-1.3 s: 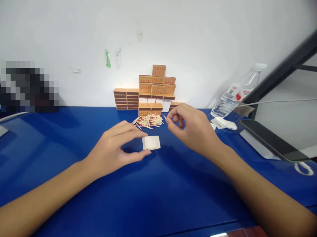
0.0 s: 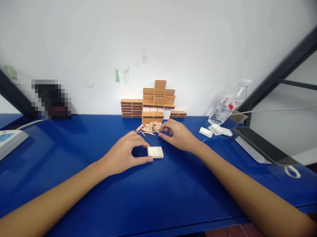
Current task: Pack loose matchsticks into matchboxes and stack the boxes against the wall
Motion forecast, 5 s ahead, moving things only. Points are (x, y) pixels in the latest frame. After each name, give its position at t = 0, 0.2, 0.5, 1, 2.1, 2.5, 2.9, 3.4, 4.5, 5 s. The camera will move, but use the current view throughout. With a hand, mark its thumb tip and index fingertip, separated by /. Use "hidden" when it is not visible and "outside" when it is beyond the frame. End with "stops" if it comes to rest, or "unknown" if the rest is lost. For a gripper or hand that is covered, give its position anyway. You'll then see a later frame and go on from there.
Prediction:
red-tipped matchstick: hidden hidden (159, 133) (153, 152) hidden hidden hidden hidden hidden hidden
left hand: (153, 161)/(152, 150) (152, 159)/(152, 150) (151, 158)/(150, 149) (151, 156)/(150, 148) (152, 162)/(151, 153) (149, 154)/(147, 148) (150, 157)/(150, 149) (149, 155)/(147, 147) (150, 158)/(150, 149) (150, 158)/(151, 149)
right hand: (162, 134)/(162, 132) (160, 133)/(160, 133) (164, 132)/(165, 135) (157, 148)/(158, 151) (144, 129)/(144, 130) (156, 146)/(156, 149) (151, 134)/(154, 135) (155, 140)/(157, 143) (155, 134)/(157, 135) (160, 135)/(152, 137)

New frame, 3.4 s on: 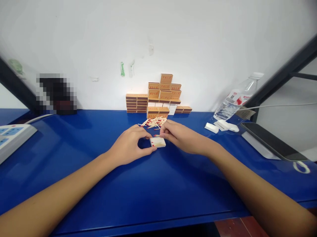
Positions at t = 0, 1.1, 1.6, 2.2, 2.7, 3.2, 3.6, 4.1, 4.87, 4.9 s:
red-tipped matchstick: hidden hidden (161, 132) (163, 130) (165, 132) (163, 134) (158, 140) hidden hidden hidden
right hand: (161, 134)/(164, 138) (160, 129)/(162, 130) (166, 129)/(158, 131) (163, 127)/(163, 129) (166, 132)/(167, 133) (165, 132)/(168, 136) (162, 135)/(163, 138) (164, 125)/(166, 123) (168, 127)/(170, 128) (168, 126)/(170, 128)

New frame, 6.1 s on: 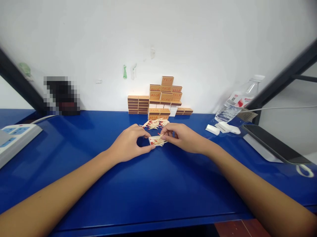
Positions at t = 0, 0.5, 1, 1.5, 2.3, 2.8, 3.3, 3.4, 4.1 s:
white matchbox tray: (156, 141) (156, 141) (156, 141) (157, 142) (154, 135) (153, 135) (155, 136) (155, 136) (156, 141)
small bunch of matchsticks: (159, 140) (159, 141) (159, 141) (160, 141) (156, 134) (155, 134) (156, 135) (156, 136) (157, 141)
left hand: (155, 147)/(151, 140) (155, 148)/(151, 141) (155, 147)/(152, 141) (156, 148)/(152, 141) (154, 141)/(149, 136) (154, 140)/(149, 135) (154, 142)/(150, 136) (154, 142)/(150, 136) (154, 146)/(151, 140)
right hand: (161, 137)/(163, 140) (164, 140)/(164, 140) (163, 140)/(163, 141) (165, 132)/(164, 135) (160, 132)/(166, 142) (159, 133)/(164, 143) (164, 133)/(160, 133) (164, 133)/(160, 134) (162, 136)/(162, 140)

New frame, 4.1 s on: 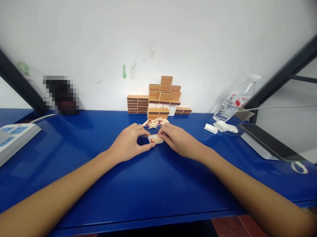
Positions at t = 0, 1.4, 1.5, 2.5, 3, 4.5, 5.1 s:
red-tipped matchstick: hidden (164, 133) (164, 133) (166, 130) (165, 132) (160, 140) hidden
right hand: (162, 134)/(161, 139) (167, 131)/(167, 133) (168, 132)/(167, 133) (168, 130)/(169, 129) (167, 129)/(169, 133) (163, 139)/(166, 140) (158, 141)/(159, 143)

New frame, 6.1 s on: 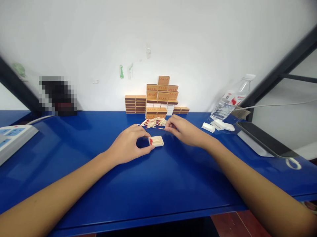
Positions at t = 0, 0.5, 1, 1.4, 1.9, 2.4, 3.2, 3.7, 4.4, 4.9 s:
red-tipped matchstick: (162, 129) (156, 137) hidden hidden hidden hidden hidden hidden hidden hidden
right hand: (166, 129)/(167, 132) (160, 137)/(160, 139) (158, 138)/(158, 142) (167, 125)/(166, 125) (164, 124)/(164, 126) (165, 125)/(166, 127) (166, 122)/(164, 122) (165, 123)/(164, 124) (157, 137)/(156, 139) (156, 137)/(155, 140)

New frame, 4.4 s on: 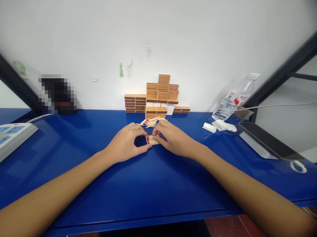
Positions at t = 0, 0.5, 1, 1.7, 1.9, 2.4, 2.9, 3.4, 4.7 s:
white matchbox tray: (153, 140) (153, 141) (154, 140) (153, 136) (153, 138) (152, 137) (149, 133) (144, 125) hidden
orange matchbox sleeve: (185, 108) (185, 108) (185, 108) (185, 108) (185, 108) (185, 108) (186, 107) (155, 121) (134, 88)
left hand: (151, 145)/(149, 139) (151, 145)/(150, 140) (151, 145)/(150, 139) (151, 143)/(148, 138) (150, 144)/(148, 139) (150, 143)/(148, 138) (147, 138)/(144, 134) (142, 131)/(141, 126) (132, 95)/(130, 91)
right hand: (156, 137)/(155, 139) (155, 137)/(154, 140) (157, 135)/(156, 138) (188, 110)/(188, 113) (192, 111)/(192, 114) (189, 106)/(188, 110) (190, 105)/(191, 107) (162, 123)/(164, 124) (170, 113)/(169, 116)

